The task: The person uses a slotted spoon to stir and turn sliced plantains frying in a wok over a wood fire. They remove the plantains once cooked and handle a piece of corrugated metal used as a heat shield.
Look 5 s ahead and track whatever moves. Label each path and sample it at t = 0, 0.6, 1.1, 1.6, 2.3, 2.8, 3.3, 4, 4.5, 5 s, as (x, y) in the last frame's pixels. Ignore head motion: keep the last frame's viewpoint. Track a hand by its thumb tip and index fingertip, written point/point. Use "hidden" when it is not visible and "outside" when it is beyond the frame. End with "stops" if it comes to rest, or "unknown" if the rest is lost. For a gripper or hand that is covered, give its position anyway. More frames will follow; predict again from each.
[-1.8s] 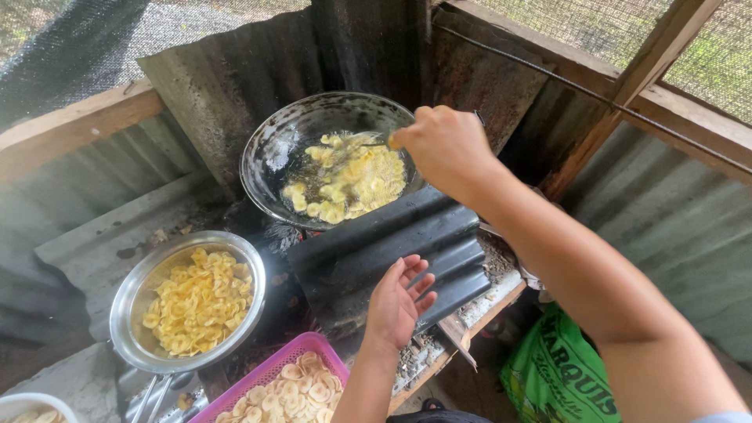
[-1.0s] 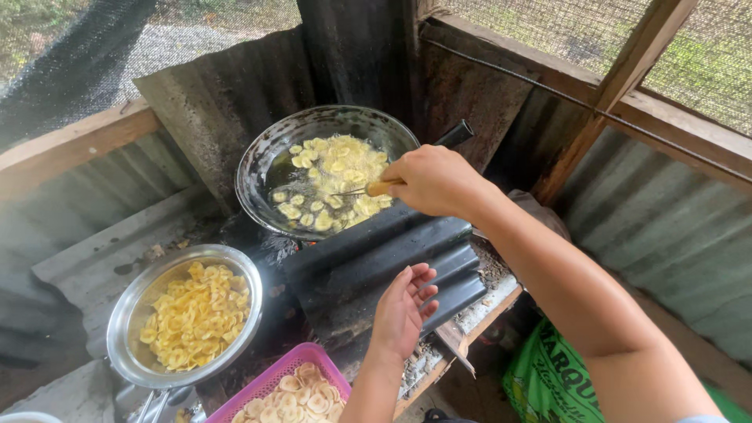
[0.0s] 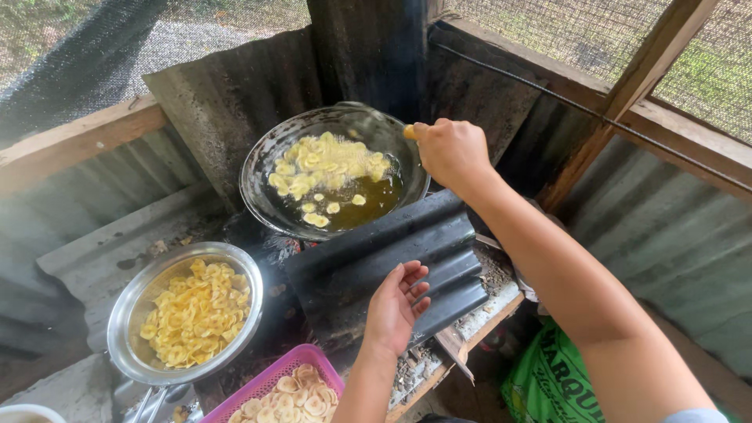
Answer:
wire slotted spoon with yellow handle: (388, 122) (383, 156) (353, 183) (349, 172) (387, 157) (368, 186) (401, 176) (383, 147) (381, 150) (348, 161)
batch of pale yellow plantain slices: (327, 170) (324, 190) (324, 186) (333, 189) (349, 184) (343, 180) (348, 185) (336, 183) (332, 184) (325, 186)
right hand: (421, 142)/(411, 135) (399, 157)/(404, 158) (379, 191)/(370, 187) (378, 191)/(372, 182) (436, 159)/(407, 156) (411, 196)/(400, 184) (460, 169)/(428, 165) (415, 156)/(416, 155) (419, 153)/(421, 154) (384, 173)/(381, 165)

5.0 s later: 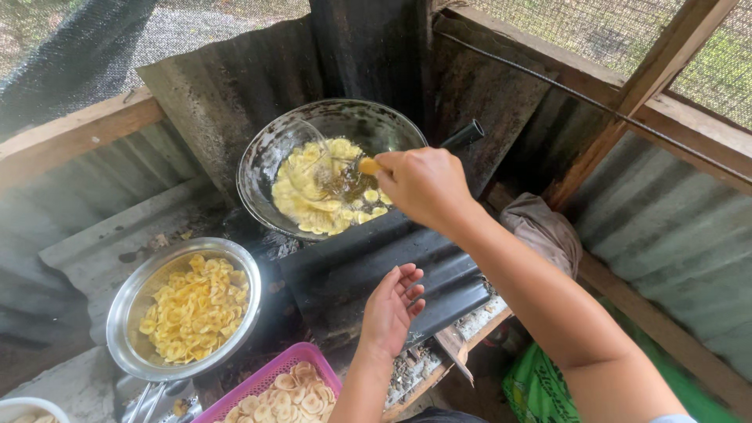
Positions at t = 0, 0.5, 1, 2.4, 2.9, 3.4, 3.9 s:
wire slotted spoon with yellow handle: (347, 162) (372, 172) (376, 190) (373, 167) (370, 166) (374, 157) (373, 135)
right hand: (384, 174)/(381, 166) (406, 185)/(401, 180) (408, 204)/(401, 196) (405, 180)/(391, 169) (403, 176)/(396, 170) (401, 163)/(390, 156) (392, 140)/(393, 140)

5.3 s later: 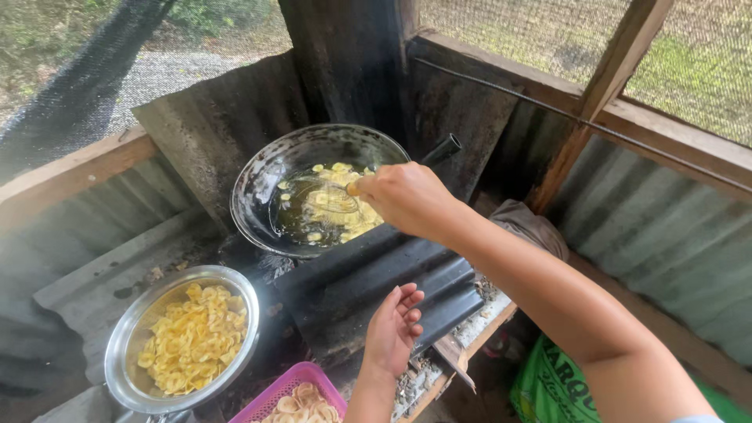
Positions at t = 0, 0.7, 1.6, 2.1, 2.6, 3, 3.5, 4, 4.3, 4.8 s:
wire slotted spoon with yellow handle: (341, 196) (369, 190) (393, 167) (344, 194) (333, 211) (359, 216) (363, 195) (333, 189) (365, 186) (373, 200)
left hand: (396, 291)/(412, 288) (392, 295)/(407, 291) (408, 294)/(423, 294) (404, 298)/(419, 298) (382, 295)/(397, 291) (386, 296)/(398, 291) (385, 296)/(398, 293) (389, 296)/(404, 294) (386, 301)/(400, 298) (396, 295)/(410, 293)
right hand: (363, 195)/(351, 188) (403, 181)/(387, 179) (400, 175)/(405, 176) (360, 192)/(356, 188) (367, 222)/(351, 215) (383, 232)/(377, 219) (383, 198)/(398, 199) (354, 206)/(357, 207) (394, 189)/(404, 191) (396, 204)/(412, 204)

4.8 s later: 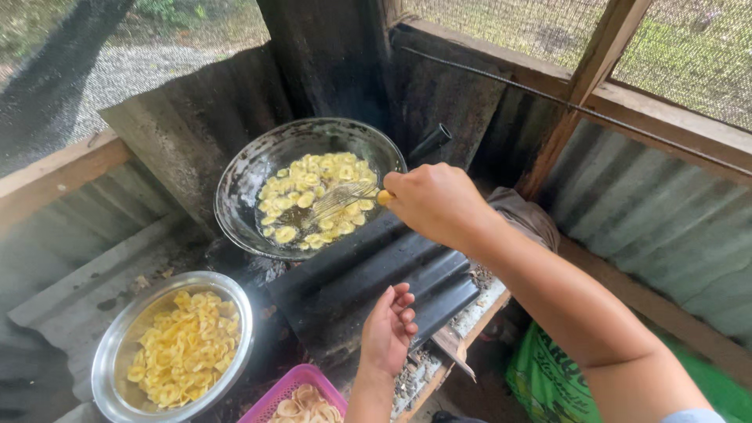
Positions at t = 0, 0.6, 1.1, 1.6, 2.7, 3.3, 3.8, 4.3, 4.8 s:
wire slotted spoon with yellow handle: (362, 197) (354, 246) (355, 240) (350, 236) (335, 244) (338, 247) (342, 244) (343, 248) (347, 247)
flat pale firewood stick: (476, 239) (476, 239) (473, 230) (461, 231) (470, 228) stops
left hand: (390, 291)/(405, 288) (367, 274)/(391, 262) (381, 272)/(393, 260) (371, 274)/(385, 261) (355, 283)/(368, 271) (358, 290)/(373, 277) (361, 286)/(377, 273) (362, 293)/(377, 281) (366, 290)/(380, 279)
right hand: (385, 200)/(402, 199) (390, 290)/(381, 267) (489, 229)/(488, 224) (483, 239)/(470, 233) (443, 209)/(439, 203) (438, 197)/(435, 194) (475, 195)/(470, 189) (440, 198)/(433, 192) (438, 208)/(428, 199)

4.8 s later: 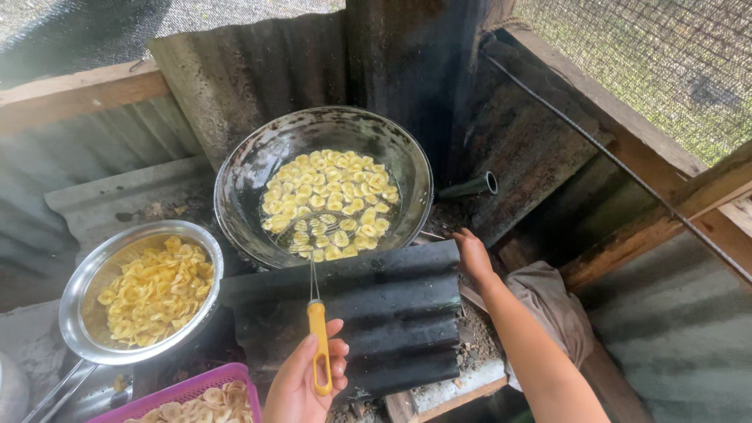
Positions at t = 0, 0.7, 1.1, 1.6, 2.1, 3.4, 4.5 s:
wire slotted spoon with yellow handle: (314, 280) (311, 278) (307, 283) (323, 276) (263, 272) (309, 197) (339, 200)
batch of pale yellow plantain slices: (329, 202) (329, 202) (329, 202) (329, 202) (299, 212) (325, 206) (329, 214)
left hand: (310, 340)/(337, 328) (305, 337)/(332, 319) (308, 339)/(334, 319) (337, 313)/(357, 302) (292, 312)/(331, 294) (305, 332)/(339, 314) (325, 348)/(357, 330)
right hand: (459, 253)/(451, 238) (526, 308)/(524, 299) (588, 369)/(600, 365) (379, 412)/(392, 352) (294, 315)/(289, 282) (323, 211)/(323, 199) (354, 216)/(353, 209)

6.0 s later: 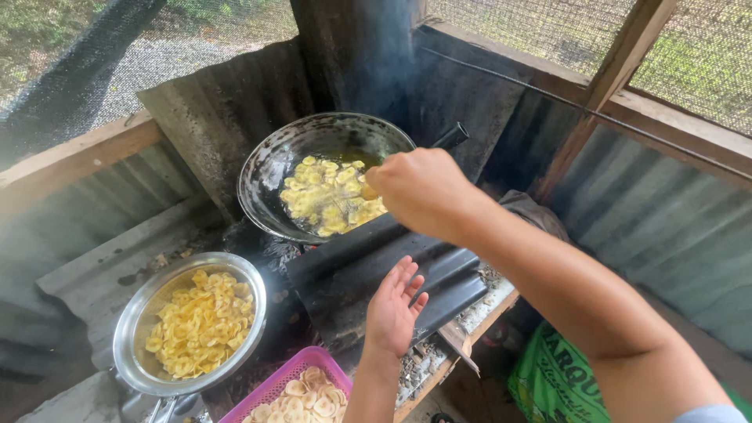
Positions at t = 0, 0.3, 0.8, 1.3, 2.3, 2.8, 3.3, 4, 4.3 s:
wire slotted spoon with yellow handle: (355, 194) (353, 183) (384, 166) (381, 160) (340, 190) (336, 185) (328, 166) (342, 181) (336, 193)
batch of pale yellow plantain slices: (329, 195) (324, 192) (327, 181) (325, 182) (309, 195) (310, 193) (311, 195) (324, 197) (325, 192)
left hand: (395, 270)/(408, 259) (395, 270)/(409, 258) (391, 268)/(406, 257) (397, 267)/(413, 258) (396, 266)/(411, 257) (393, 274)/(407, 265) (380, 276)/(394, 267) (397, 281)/(411, 273) (394, 274)/(410, 264)
right hand: (387, 194)/(375, 190) (388, 173)/(377, 173) (416, 154)/(411, 150) (415, 155)/(416, 154) (365, 201)/(368, 197) (369, 203)/(366, 195) (357, 175)/(344, 169) (378, 195)/(354, 183) (365, 210)/(362, 203)

